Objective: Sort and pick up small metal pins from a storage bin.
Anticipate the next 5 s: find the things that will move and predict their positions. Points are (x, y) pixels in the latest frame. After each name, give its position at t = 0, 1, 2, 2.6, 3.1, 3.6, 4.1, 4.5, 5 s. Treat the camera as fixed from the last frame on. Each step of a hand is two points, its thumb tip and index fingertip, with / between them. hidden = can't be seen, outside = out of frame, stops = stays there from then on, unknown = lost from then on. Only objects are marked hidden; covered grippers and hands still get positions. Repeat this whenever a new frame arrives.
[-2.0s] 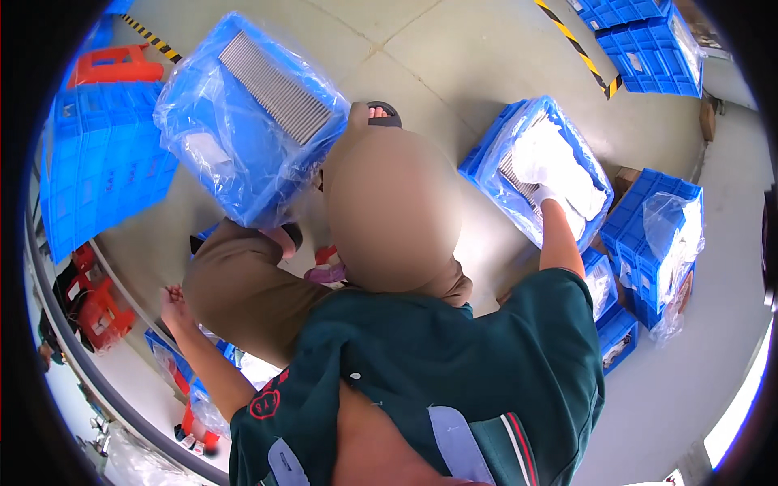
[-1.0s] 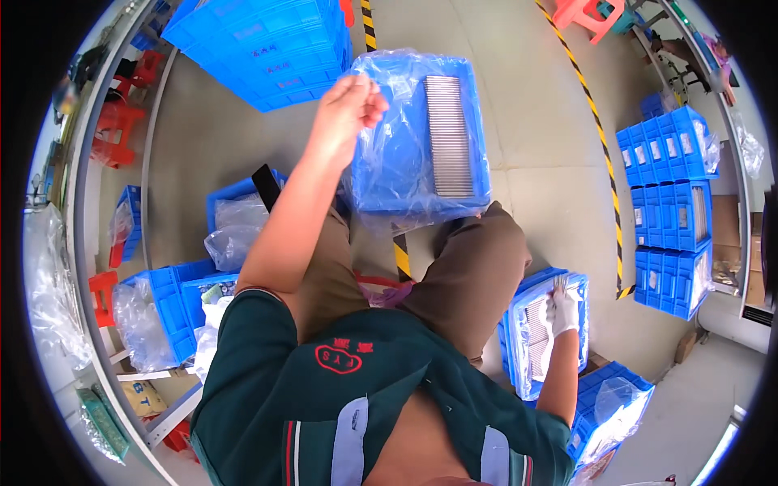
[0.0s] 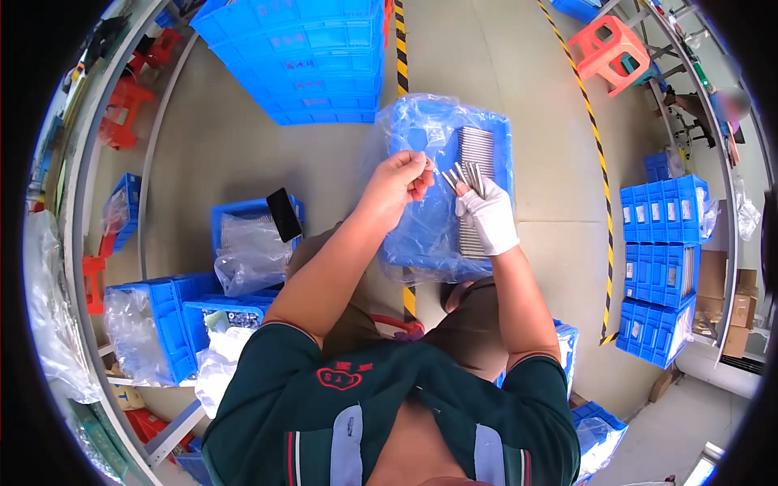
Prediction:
bunch of metal pins: (466, 181) (451, 187) (447, 195) (443, 199) (440, 205) (437, 204) (435, 209) (471, 177) (453, 186)
left hand: (422, 156)/(429, 167) (428, 173)/(431, 176) (430, 181)/(430, 182) (430, 181)/(433, 181) (431, 179)/(433, 181) (432, 183)/(436, 186) (431, 183)/(433, 186) (409, 150)/(416, 157) (448, 178)/(459, 177)
right hand: (460, 184)/(459, 191) (446, 192)/(448, 197) (446, 194)/(447, 209) (440, 192)/(441, 211) (436, 200)/(435, 221) (436, 196)/(435, 216) (429, 205)/(431, 223) (464, 180)/(459, 198) (460, 160)/(457, 162)

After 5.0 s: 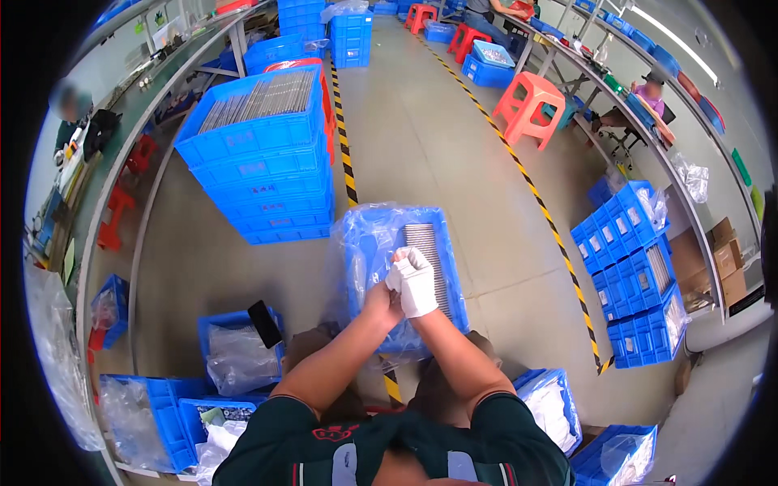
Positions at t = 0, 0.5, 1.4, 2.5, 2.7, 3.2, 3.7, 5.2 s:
bunch of metal pins: (397, 277) (380, 310) (405, 270) (401, 273) (400, 273) (401, 273) (397, 279) (389, 293)
left hand: (394, 272)/(404, 269) (388, 270)/(383, 273) (367, 258)/(375, 267) (375, 271)/(378, 277) (372, 270)/(375, 274) (376, 271)/(381, 276) (374, 269)/(378, 274) (375, 276)/(376, 279)
right hand: (395, 253)/(394, 256) (377, 301)/(374, 315) (406, 272)/(396, 278) (398, 280)/(400, 284) (397, 279)/(399, 283) (399, 278)/(399, 277) (396, 285)/(400, 288) (388, 290)/(393, 305)

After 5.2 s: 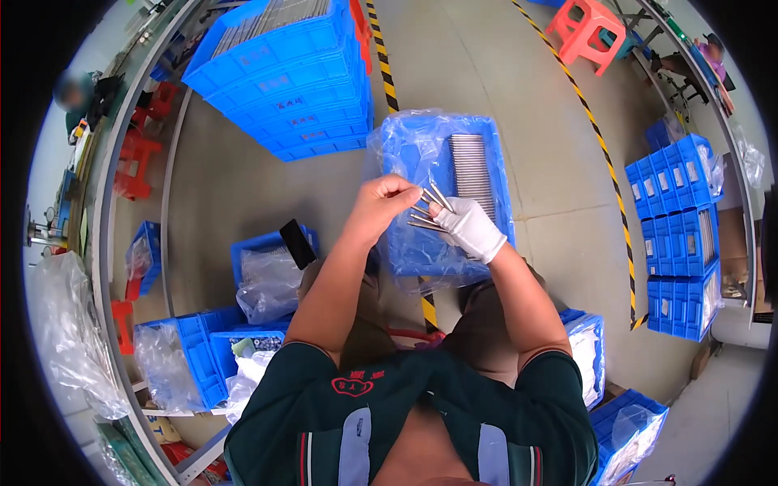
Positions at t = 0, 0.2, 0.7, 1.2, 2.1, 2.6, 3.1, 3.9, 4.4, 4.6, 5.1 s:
bunch of metal pins: (432, 210) (431, 211) (428, 215) (423, 227) (468, 171) (477, 187) (476, 185) hidden hidden hidden hidden
left hand: (416, 190)/(417, 194) (420, 195)/(418, 198) (419, 194)/(420, 199) (417, 199)/(421, 201) (406, 169)/(416, 178) (410, 168)/(419, 176) stops
right hand: (431, 207)/(436, 225) (430, 207)/(438, 224) (425, 212)/(433, 230) (420, 222)/(430, 238) (454, 179)/(456, 177) (477, 193)/(478, 190) (481, 184)/(481, 187) stops

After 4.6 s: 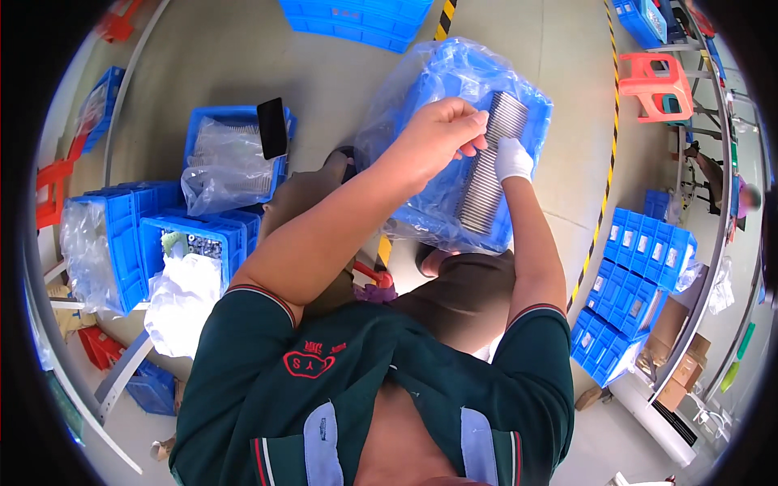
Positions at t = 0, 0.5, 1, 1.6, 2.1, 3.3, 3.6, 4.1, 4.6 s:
bunch of metal pins: hidden hidden hidden hidden hidden hidden (454, 349) (543, 316) (508, 159)
left hand: (486, 116)/(487, 129) (485, 116)/(486, 130) (475, 117)/(475, 131) (464, 108)/(460, 117) (439, 114)/(432, 121) (428, 115)/(422, 124) (423, 110)/(418, 119) (494, 126)/(488, 139) (481, 123)/(479, 137)
right hand: (505, 148)/(502, 150) (500, 148)/(499, 150) (472, 151)/(475, 142) (516, 339)/(515, 332) (455, 356)/(461, 354) (458, 355)/(461, 353) (452, 345)/(455, 347) (540, 317)/(532, 314) (503, 167)/(499, 164)

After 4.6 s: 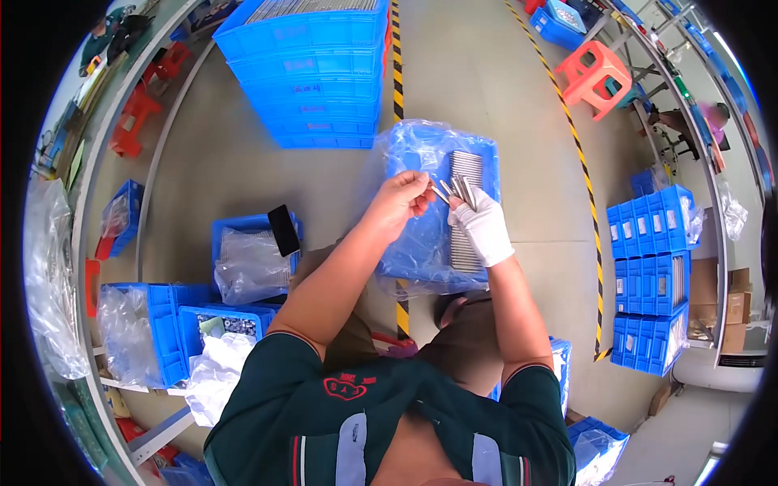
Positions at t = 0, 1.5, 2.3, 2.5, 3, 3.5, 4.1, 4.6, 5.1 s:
bunch of metal pins: (457, 193) (442, 199) (433, 205) (435, 205) (433, 209) (427, 214) (424, 220) (453, 189) (444, 206)
left hand: (425, 175)/(429, 186) (422, 182)/(423, 187) (425, 194)/(423, 197) (426, 196)/(424, 199) (423, 190)/(424, 195) (421, 190)/(423, 194) (424, 194)/(425, 197) (404, 167)/(413, 175) (439, 194)/(447, 194)
right hand: (455, 201)/(453, 200) (441, 202)/(440, 213) (430, 205)/(436, 222) (431, 205)/(435, 222) (432, 204)/(437, 224) (428, 209)/(435, 231) (421, 216)/(429, 235) (440, 193)/(437, 209) (455, 169)/(450, 173)

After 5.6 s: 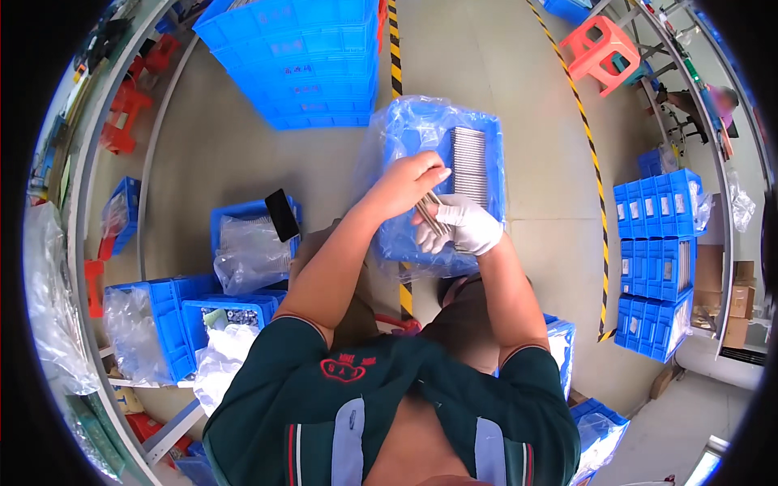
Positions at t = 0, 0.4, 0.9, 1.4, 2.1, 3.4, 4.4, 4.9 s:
bunch of metal pins: (430, 214) (434, 186) (447, 178) (450, 178) (444, 180) (436, 193) (430, 199) (428, 208)
left hand: (440, 168)/(434, 171) (402, 138)/(404, 150) (418, 158)/(424, 169) (423, 168)/(424, 177) (422, 165)/(424, 171) (425, 170)/(428, 175) (418, 166)/(421, 169) (424, 179)/(429, 182)
right hand: (429, 203)/(418, 219) (437, 188)/(424, 202) (446, 185)/(445, 187) (448, 184)/(452, 181) (444, 187)/(452, 189) (439, 191)/(440, 210) (431, 197)/(434, 216) (428, 206)/(425, 225)

